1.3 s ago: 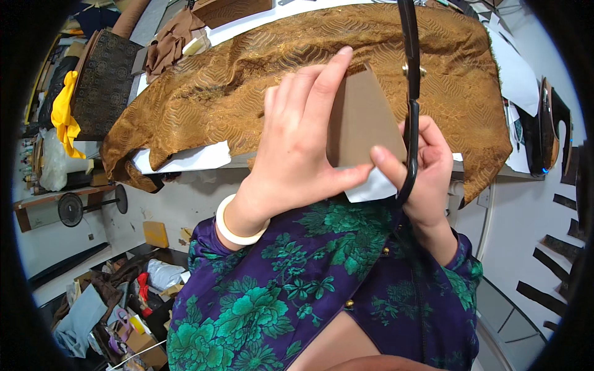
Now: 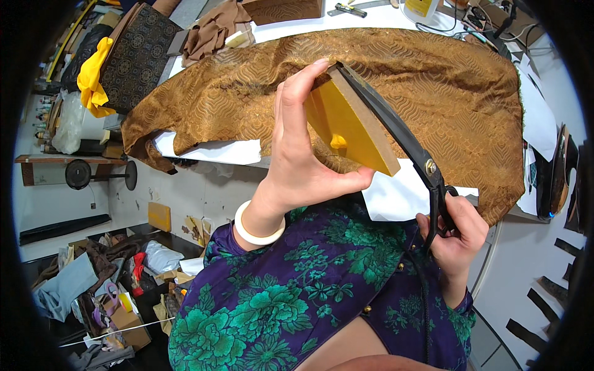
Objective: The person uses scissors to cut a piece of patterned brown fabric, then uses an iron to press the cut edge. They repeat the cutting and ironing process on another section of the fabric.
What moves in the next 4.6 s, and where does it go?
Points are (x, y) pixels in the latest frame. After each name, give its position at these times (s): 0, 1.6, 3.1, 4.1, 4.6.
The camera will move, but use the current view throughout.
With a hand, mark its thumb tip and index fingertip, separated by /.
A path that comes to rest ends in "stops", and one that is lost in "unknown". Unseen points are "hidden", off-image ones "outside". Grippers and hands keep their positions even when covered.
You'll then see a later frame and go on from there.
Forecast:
yellow-faced fiberboard panel: (348, 121) (353, 120) (369, 133) stops
large black tailor's scissors: (422, 160) (424, 162) (472, 128) (443, 156) (436, 166)
left hand: (362, 160)/(323, 63) (361, 153)/(323, 62) (366, 162)/(361, 77) (368, 165)/(351, 76) (366, 160)/(340, 69)
right hand: (416, 217)/(439, 193) (422, 211)/(445, 192) (418, 189)/(444, 163) (432, 202)/(457, 186) (433, 217)/(456, 192)

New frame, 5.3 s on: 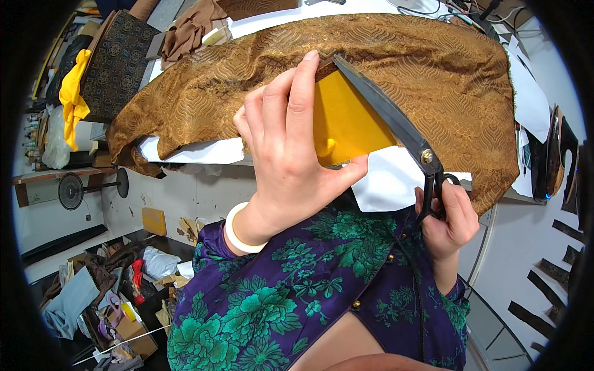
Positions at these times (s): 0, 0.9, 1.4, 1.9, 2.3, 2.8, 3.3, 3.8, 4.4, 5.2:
yellow-faced fiberboard panel: (345, 118) (338, 136) (326, 143) (319, 147) (312, 154) (308, 155) (308, 156) (307, 157) (306, 157) (311, 167)
large black tailor's scissors: (420, 150) (413, 155) (409, 155) (408, 156) (408, 157) (409, 157) (408, 158) (408, 158) (409, 159) (413, 161)
left hand: (348, 150)/(310, 59) (349, 217)/(320, 67) (326, 253)/(329, 74) (308, 250)/(334, 78) (307, 250)/(337, 79) (301, 253)/(338, 82) (310, 245)/(335, 88) (298, 254)/(341, 86) (289, 258)/(346, 85) (300, 244)/(332, 97)
right hand: (420, 195)/(439, 178) (405, 207)/(420, 181) (401, 203)/(414, 178) (400, 201)/(413, 180) (397, 206)/(410, 181) (397, 203)/(410, 181) (397, 202)/(410, 180) (396, 207)/(409, 182) (396, 203)/(408, 181) (430, 223)/(423, 193)

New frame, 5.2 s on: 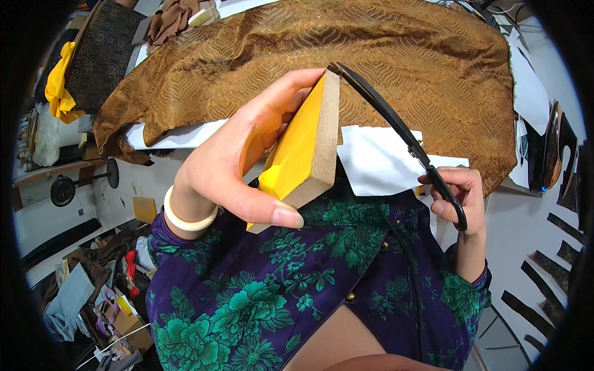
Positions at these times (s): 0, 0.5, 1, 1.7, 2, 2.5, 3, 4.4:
yellow-faced fiberboard panel: (303, 148) (307, 151) (302, 156) (289, 144) (274, 121) (217, 143) (282, 118) (388, 113)
large black tailor's scissors: (413, 144) (414, 146) (413, 149) (414, 119) (419, 76) (407, 66) stops
left hand: (291, 235)/(325, 73) (297, 231)/(331, 79) (291, 234)/(328, 81) (280, 212)/(304, 73) (278, 191)/(272, 55) (236, 196)/(203, 65) (302, 161)/(254, 48) (382, 108)/(384, 101)
right hand: (428, 210)/(420, 177) (432, 206)/(423, 180) (431, 207)/(422, 183) (422, 167)/(434, 147) (446, 112)/(447, 90) (359, 115)/(362, 84) (355, 102)/(339, 101) unknown

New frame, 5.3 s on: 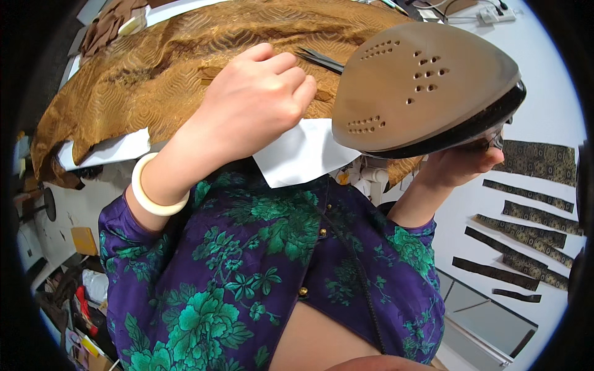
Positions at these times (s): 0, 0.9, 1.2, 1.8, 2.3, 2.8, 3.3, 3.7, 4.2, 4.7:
yellow-faced fiberboard panel: (320, 96) (312, 110) (312, 112) (310, 112) (307, 114) (276, 93) (272, 91) (267, 127) (288, 124) (283, 133)
black clothes iron: (427, 93) (434, 113) (430, 113) (418, 105) (401, 103) (405, 109) (409, 111) (421, 117) (415, 111) (438, 128)
left hand: (288, 99)/(286, 97) (282, 111)/(295, 94) (280, 112)/(295, 95) (283, 113)/(294, 96) (281, 118)/(293, 102) (273, 121)/(290, 120) (262, 105)/(242, 56) (266, 134)/(274, 92) (280, 131)/(284, 115) (275, 140)/(274, 121)
right hand: (498, 161)/(468, 101) (492, 177)/(473, 102) (490, 182)/(474, 108) (491, 174)/(467, 103) (479, 168)/(447, 105) (469, 155)/(442, 121) (468, 152)/(445, 121) (485, 160)/(461, 122) (496, 152)/(466, 95) (492, 159)/(466, 107)

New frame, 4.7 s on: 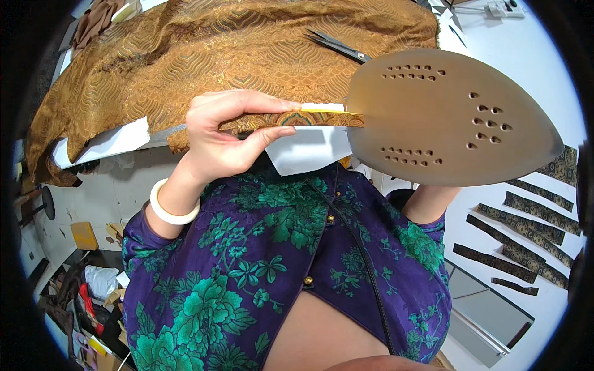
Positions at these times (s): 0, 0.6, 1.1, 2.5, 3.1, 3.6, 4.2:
yellow-faced fiberboard panel: (295, 119) (288, 115) (286, 121) (278, 93) (286, 76) (271, 79) (320, 127)
black clothes iron: (450, 118) (421, 115) (418, 124) (501, 117) (488, 108) (483, 111) (490, 110)
left hand: (286, 126)/(286, 107) (276, 124)/(276, 104) (273, 126)/(272, 106) (243, 89)/(238, 69) (239, 66)/(238, 53) (225, 67)/(230, 56) (290, 127)/(289, 99)
right hand: (502, 153)/(477, 98) (489, 151)/(459, 107) (485, 161)/(452, 115) (531, 137)/(522, 134) (512, 91)/(506, 104) (505, 92)/(504, 99) (341, 144)/(348, 122)

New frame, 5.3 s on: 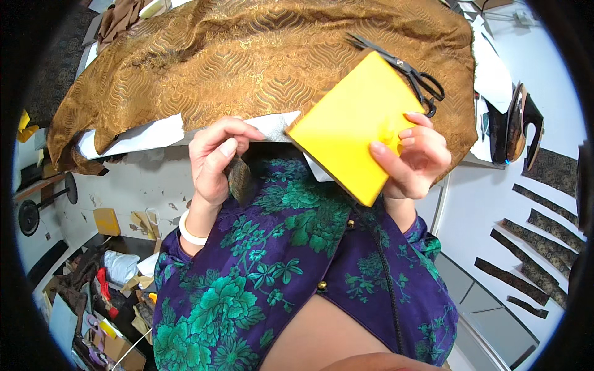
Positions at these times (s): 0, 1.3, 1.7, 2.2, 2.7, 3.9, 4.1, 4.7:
yellow-faced fiberboard panel: (357, 128) (334, 116) (341, 119) (317, 117) (317, 117) hidden hidden hidden
patterned brown fabric strip: (240, 179) (276, 119) (342, 104) (331, 96) (355, 102) (345, 107) stops
left hand: (237, 144)/(252, 132) (232, 124)/(239, 111) (294, 119)/(327, 100) (303, 104)/(314, 71) (330, 108)/(334, 65) (301, 90)/(290, 100) stops
right hand: (365, 144)/(368, 147) (325, 126)/(329, 98) (341, 126)/(359, 78) (338, 154)/(348, 113) (380, 89)/(397, 55) (388, 104)/(407, 92) (385, 105)/(404, 95) (387, 117)/(396, 107)

